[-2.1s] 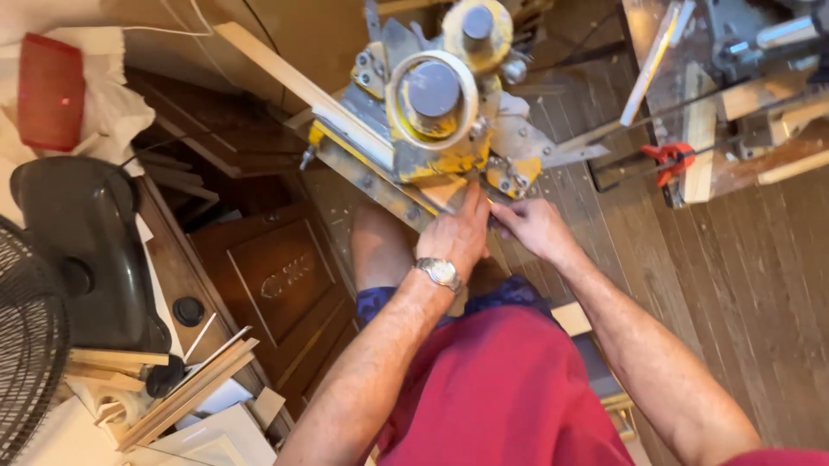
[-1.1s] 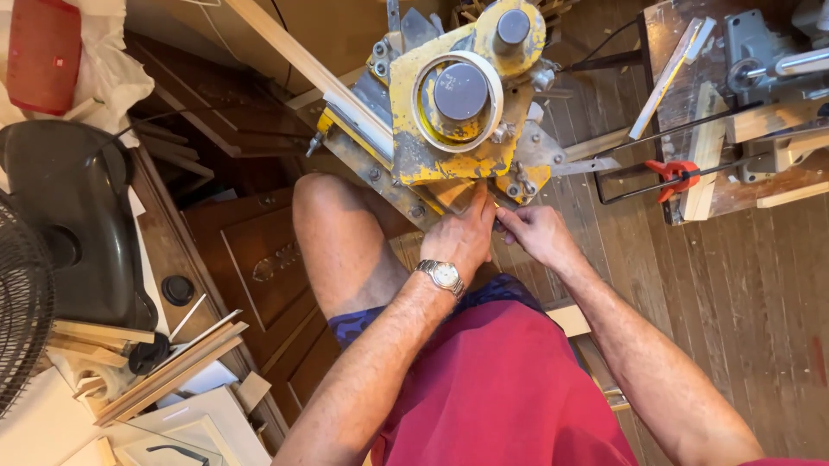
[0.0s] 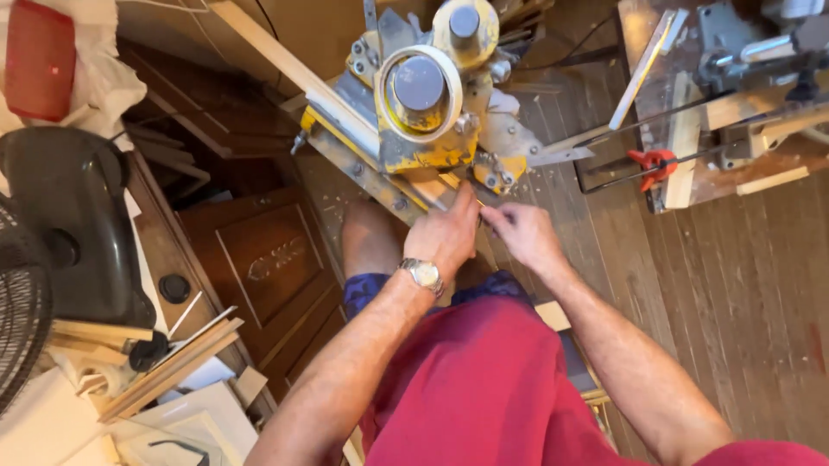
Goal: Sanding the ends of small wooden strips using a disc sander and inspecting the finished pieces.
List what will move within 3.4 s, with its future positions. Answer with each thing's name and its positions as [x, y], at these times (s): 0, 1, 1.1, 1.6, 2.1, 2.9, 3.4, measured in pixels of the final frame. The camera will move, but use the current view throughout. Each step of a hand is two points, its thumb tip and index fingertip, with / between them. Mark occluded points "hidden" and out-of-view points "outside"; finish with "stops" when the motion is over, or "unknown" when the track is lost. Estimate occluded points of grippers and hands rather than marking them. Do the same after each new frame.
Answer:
short gold wooden strip: hidden [495, 316] [482, 302] [478, 303] [473, 304] [428, 238] [397, 233]
white and gold molding strip: [482, 206] [477, 247] [471, 251] [425, 237] [475, 256] [547, 276] [505, 298]
left hand: [469, 226]/[472, 198] [499, 377]/[508, 368] [495, 364]/[502, 354] [471, 313]/[492, 291] [459, 303]/[472, 284] [416, 247]/[428, 232] [396, 244]/[400, 232]
right hand: [483, 208]/[491, 228] [481, 262]/[499, 254] [478, 266]/[493, 258] [474, 282]/[480, 285] [493, 268]/[504, 251] [533, 259]/[508, 249] [449, 277]/[449, 263]

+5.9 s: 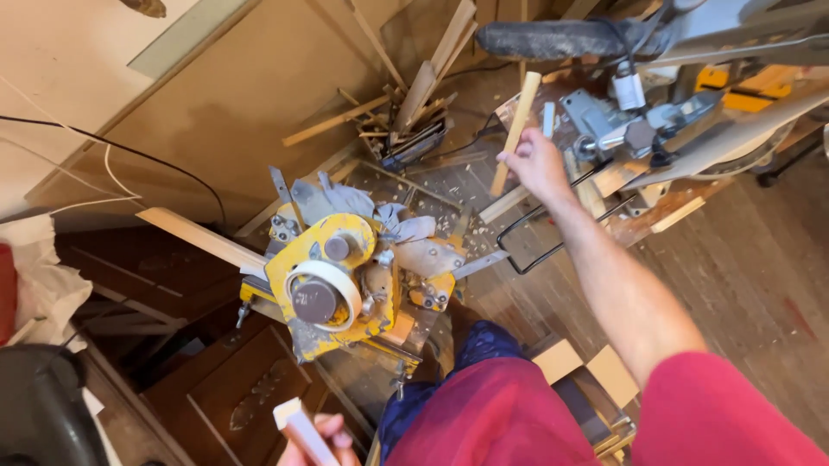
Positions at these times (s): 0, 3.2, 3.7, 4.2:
short gold wooden strip: [306, 434] hidden hidden outside
white and gold molding strip: [516, 133] [537, 135] [537, 135] hidden
right hand: [502, 158]/[512, 144] [540, 450]/[525, 435] [755, 423]/[732, 417] outside

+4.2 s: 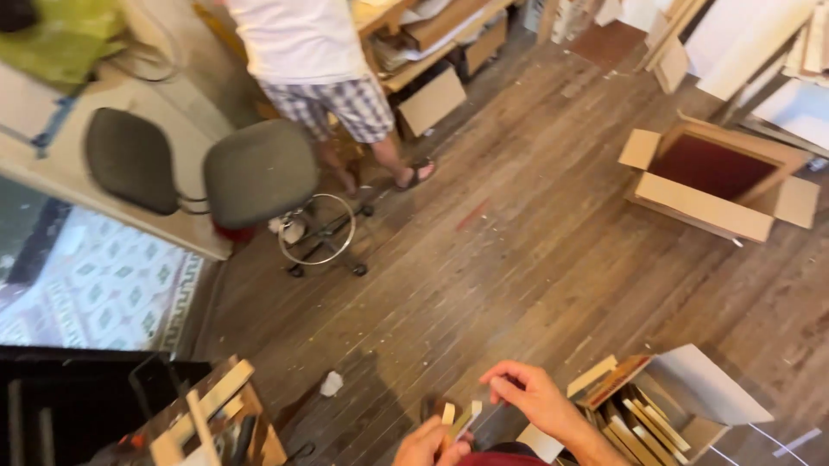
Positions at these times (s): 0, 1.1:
short gold wooden strip: [460, 419] outside
left hand: [468, 441]/[472, 441] outside

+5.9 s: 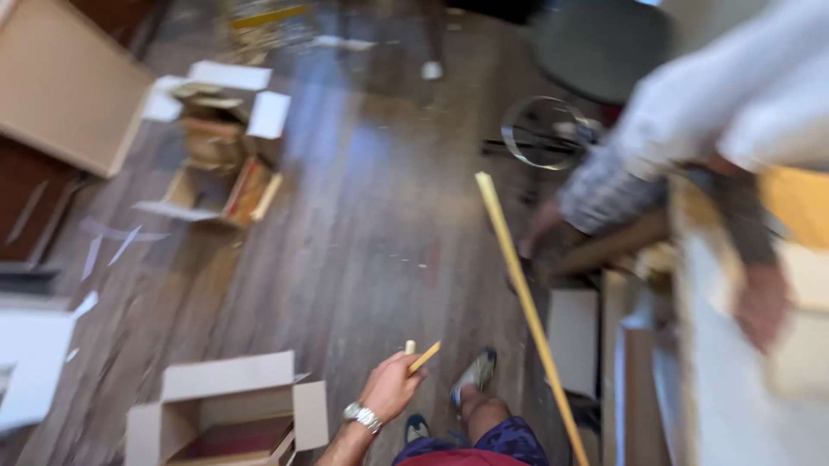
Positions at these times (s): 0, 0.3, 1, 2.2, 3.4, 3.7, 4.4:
short gold wooden strip: [422, 359] [406, 279] [305, 71] outside outside outside outside
left hand: [426, 370]/[425, 366] [410, 283]/[411, 281] [310, 69]/[315, 85] outside outside outside outside

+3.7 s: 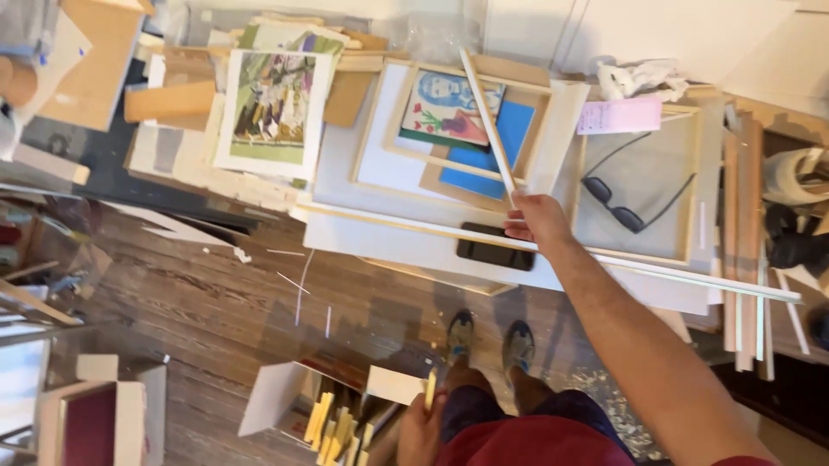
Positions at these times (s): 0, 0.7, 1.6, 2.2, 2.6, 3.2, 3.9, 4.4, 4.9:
short gold wooden strip: [430, 391] [451, 274] outside [738, 449] [579, 365] [572, 329] [572, 323] [575, 347] [573, 359]
medium white and gold strip: [490, 127] [559, 280] outside outside [673, 423] [623, 388] [603, 374] [604, 381] [603, 383]
left hand: [442, 400]/[444, 393] [476, 257]/[491, 264] outside [780, 454]/[775, 456] [610, 370]/[604, 369] [594, 337]/[598, 326] [599, 326]/[590, 319] [592, 339]/[589, 336] [588, 344]/[589, 339]
right hand: [515, 192]/[514, 207] [550, 358]/[538, 348] outside outside [656, 449]/[658, 442] [607, 422]/[609, 406] [703, 404]/[682, 398] [740, 346]/[731, 343] [759, 356]/[738, 362]

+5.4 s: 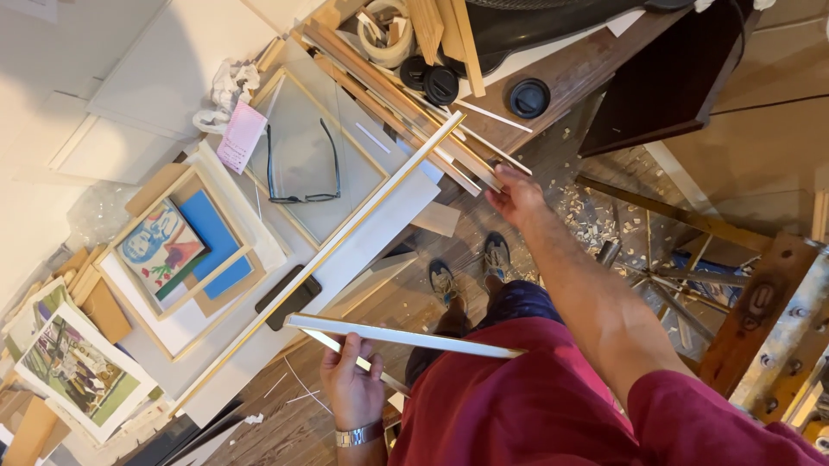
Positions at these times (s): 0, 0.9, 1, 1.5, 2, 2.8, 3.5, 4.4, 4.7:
short gold wooden strip: [352, 359] [359, 354] [358, 355] [381, 331] [396, 259] [315, 293] [325, 325] [558, 325] [612, 364]
medium white and gold strip: [403, 338] [409, 335] [409, 335] [430, 316] [452, 271] [374, 220] [347, 170] stops
gold-edged white wooden strip: [469, 133] [463, 137] [460, 135] [511, 156] [509, 220] [378, 204] [367, 156] [576, 303] [622, 346]
left hand: [354, 335]/[350, 333] [359, 330]/[355, 329] [358, 331]/[355, 331] [380, 305]/[381, 300] [414, 236]/[406, 234] [294, 274]/[316, 260] [307, 303]/[327, 287] [585, 326]/[587, 299] [641, 369]/[645, 338]
right hand: [495, 172]/[498, 169] [506, 179]/[510, 164] [508, 178]/[510, 165] [558, 197]/[560, 196] [543, 290]/[531, 293] [422, 258]/[418, 253] [410, 221]/[408, 212] [576, 388]/[561, 365] [608, 421]/[589, 399]

